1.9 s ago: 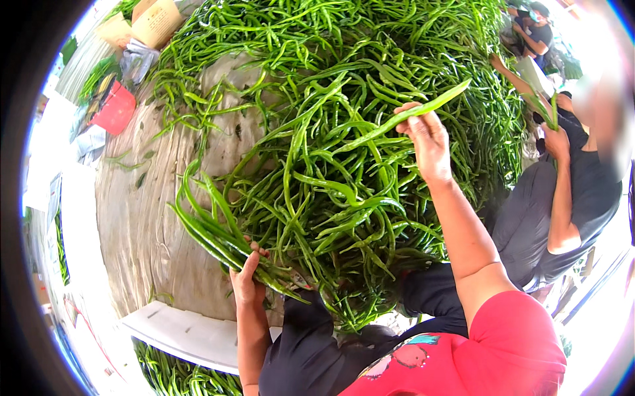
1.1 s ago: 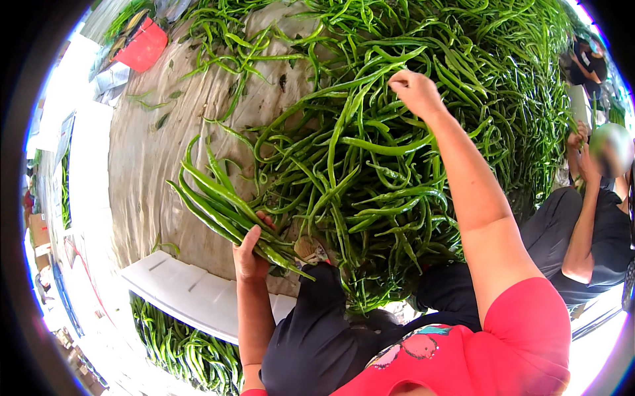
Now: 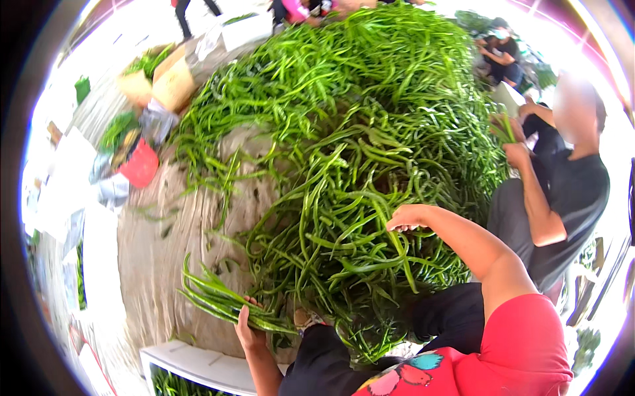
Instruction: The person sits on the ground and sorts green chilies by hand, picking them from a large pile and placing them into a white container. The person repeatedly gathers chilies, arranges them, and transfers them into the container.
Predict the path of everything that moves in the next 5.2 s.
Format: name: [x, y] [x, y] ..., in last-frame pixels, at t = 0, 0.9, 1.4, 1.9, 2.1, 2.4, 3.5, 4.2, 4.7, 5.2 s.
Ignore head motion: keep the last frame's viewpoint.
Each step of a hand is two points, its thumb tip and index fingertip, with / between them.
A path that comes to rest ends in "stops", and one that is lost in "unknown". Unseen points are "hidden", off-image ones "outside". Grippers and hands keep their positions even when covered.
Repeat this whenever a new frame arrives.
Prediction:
large bunch of green chilies: [226, 302] [344, 255] [389, 246] [308, 227] [300, 222] [305, 223] [306, 246] [300, 237] [309, 244] [309, 243]
small bunch of green chilies: hidden hidden hidden hidden hidden hidden [450, 224] [415, 205] [439, 200] [445, 208]
long green chili: [395, 238] [426, 217] [409, 221] hidden hidden hidden hidden hidden hidden hidden
left hand: [246, 307]/[245, 298] [372, 299]/[358, 266] [391, 279]/[389, 267] [314, 260]/[316, 241] [303, 248]/[304, 227] [311, 246]/[310, 227] [311, 271]/[309, 243] [305, 258]/[303, 237] [312, 263]/[311, 239] [318, 268]/[312, 238]
right hand: [390, 231]/[399, 231] [422, 251]/[418, 246] [417, 231]/[418, 210] [436, 201]/[434, 199] [437, 191]/[435, 188] [417, 212]/[409, 199] [456, 217]/[455, 214] [410, 206]/[415, 205] [438, 212]/[438, 208] [444, 201]/[439, 206]

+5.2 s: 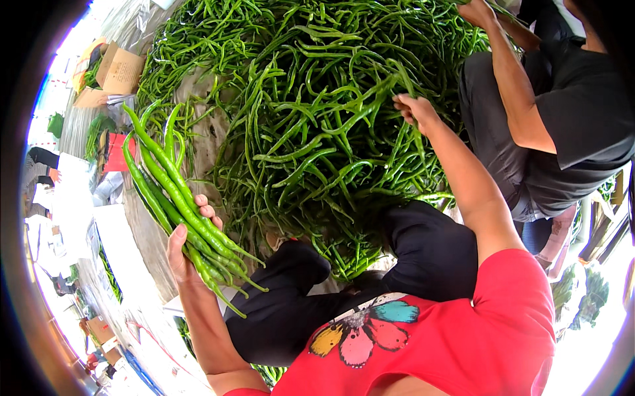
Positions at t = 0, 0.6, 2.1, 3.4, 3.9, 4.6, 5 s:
large bunch of green chilies: [179, 203] [180, 202] [168, 227] outside [237, 376] [243, 366] hidden
small bunch of green chilies: [405, 99] [375, 118] [337, 128] [268, 196] [265, 204] [187, 320] [164, 363]
left hand: [182, 227]/[191, 191] [183, 223]/[191, 191] [171, 242]/[180, 214] outside [269, 388]/[254, 378] [263, 367]/[244, 370] outside/[213, 394]
right hand: [402, 90]/[397, 97] [395, 123]/[389, 114] [353, 150]/[356, 144] [304, 210]/[290, 200] [282, 208]/[283, 197] [214, 158]/[224, 160] [189, 358]/[194, 353]

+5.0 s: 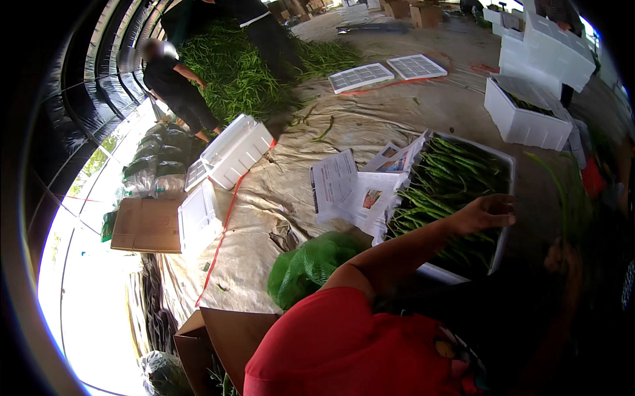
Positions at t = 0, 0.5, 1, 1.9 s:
small bunch of green chilies: [570, 208] [490, 196] [482, 196] [444, 152]
left hand: [508, 220]/[513, 201] [505, 188]/[513, 190] [497, 174]/[503, 168] [445, 174]/[441, 172]
right hand: [566, 248]/[557, 245] [512, 258]/[485, 262] [516, 268]/[493, 262] [524, 226]/[528, 218]

